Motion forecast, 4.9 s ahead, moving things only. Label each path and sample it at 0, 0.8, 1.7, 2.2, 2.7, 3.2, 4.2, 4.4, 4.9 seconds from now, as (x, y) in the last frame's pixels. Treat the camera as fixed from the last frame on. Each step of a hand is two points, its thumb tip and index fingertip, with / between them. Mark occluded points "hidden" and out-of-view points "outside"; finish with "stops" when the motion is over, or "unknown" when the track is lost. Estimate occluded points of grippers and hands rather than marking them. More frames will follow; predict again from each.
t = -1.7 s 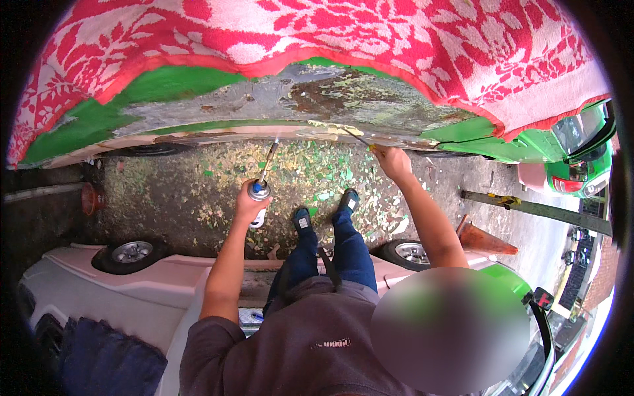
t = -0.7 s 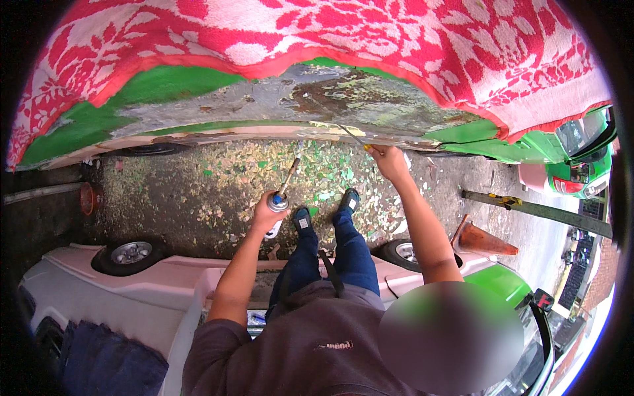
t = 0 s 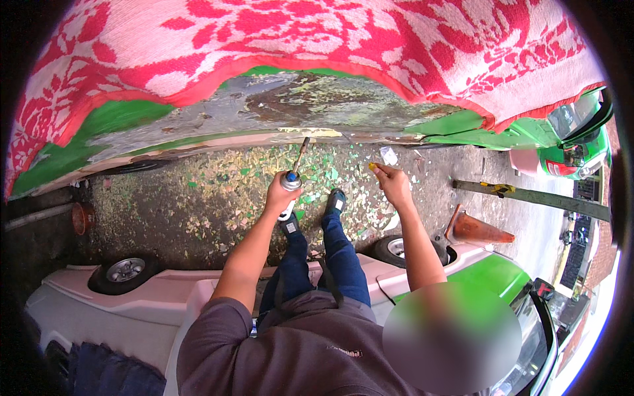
gas canister blowtorch: (290, 181) (292, 178) (309, 178) (309, 176) (294, 185) (261, 196) (240, 202) (238, 199) (238, 192)
long yellow-handled screwdriver: (368, 160) (373, 163) (383, 166) (386, 166) (377, 165) (341, 145) (324, 148) (320, 147) (327, 152)
left hand: (302, 190)/(289, 175) (303, 183)/(290, 171) (321, 186)/(306, 172) (322, 183)/(307, 170) (306, 192)/(290, 177) (275, 202)/(258, 188) (253, 205)/(237, 192) (249, 203)/(233, 191) (252, 198)/(236, 185)
right hand: (376, 170)/(377, 167) (381, 170)/(381, 167) (390, 175)/(390, 171) (394, 177)/(394, 173) (383, 174)/(384, 171) (349, 152)/(350, 148) (335, 154)/(335, 150) (332, 156)/(332, 151) (336, 161)/(339, 153)

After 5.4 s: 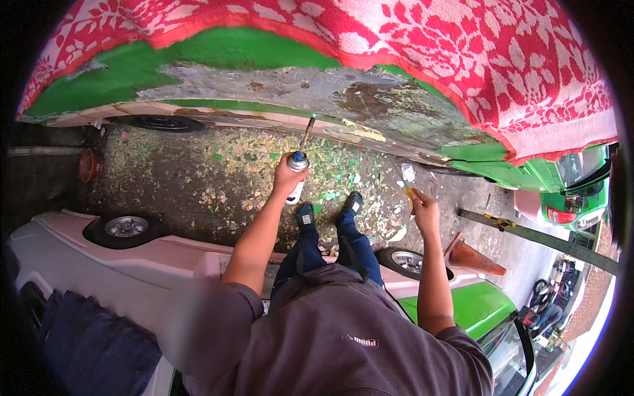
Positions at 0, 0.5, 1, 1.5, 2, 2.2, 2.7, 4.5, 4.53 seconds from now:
gas canister blowtorch: (298, 162) (297, 160) (301, 158) (300, 157) (287, 157) (291, 157) (289, 157) (273, 162) (271, 162)
long yellow-handled screwdriver: (407, 186) (411, 195) (413, 195) (412, 193) (411, 191) (409, 190) (408, 188) (334, 146) (333, 146)
left hand: (310, 170)/(296, 156) (311, 167)/(296, 155) (313, 166)/(299, 153) (312, 165)/(298, 153) (301, 164)/(286, 153) (304, 164)/(289, 153) (302, 164)/(286, 152) (286, 168)/(270, 158) (285, 168)/(269, 158)
right hand: (413, 194)/(414, 190) (418, 203)/(418, 198) (421, 205)/(421, 200) (419, 203)/(419, 197) (418, 202)/(418, 196) (416, 200)/(417, 195) (415, 200)/(415, 194) (345, 165)/(345, 157) (345, 165)/(345, 158)

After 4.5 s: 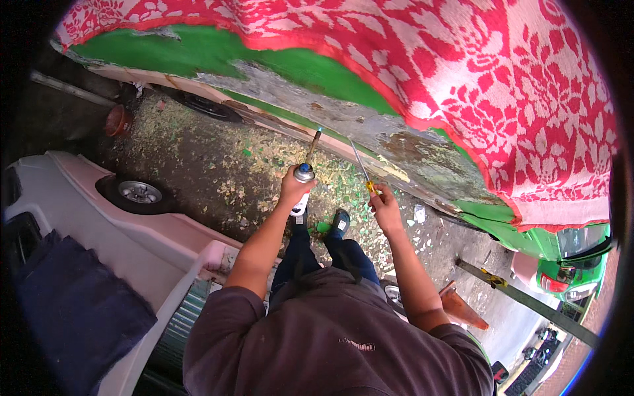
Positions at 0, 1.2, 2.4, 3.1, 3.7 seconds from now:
long yellow-handled screwdriver: (366, 174) (357, 179) (364, 192) (367, 196) (370, 199)
right hand: (371, 194)/(373, 187) (361, 199)/(363, 194) (367, 210)/(370, 204) (370, 215)/(371, 209) (372, 217)/(373, 211)

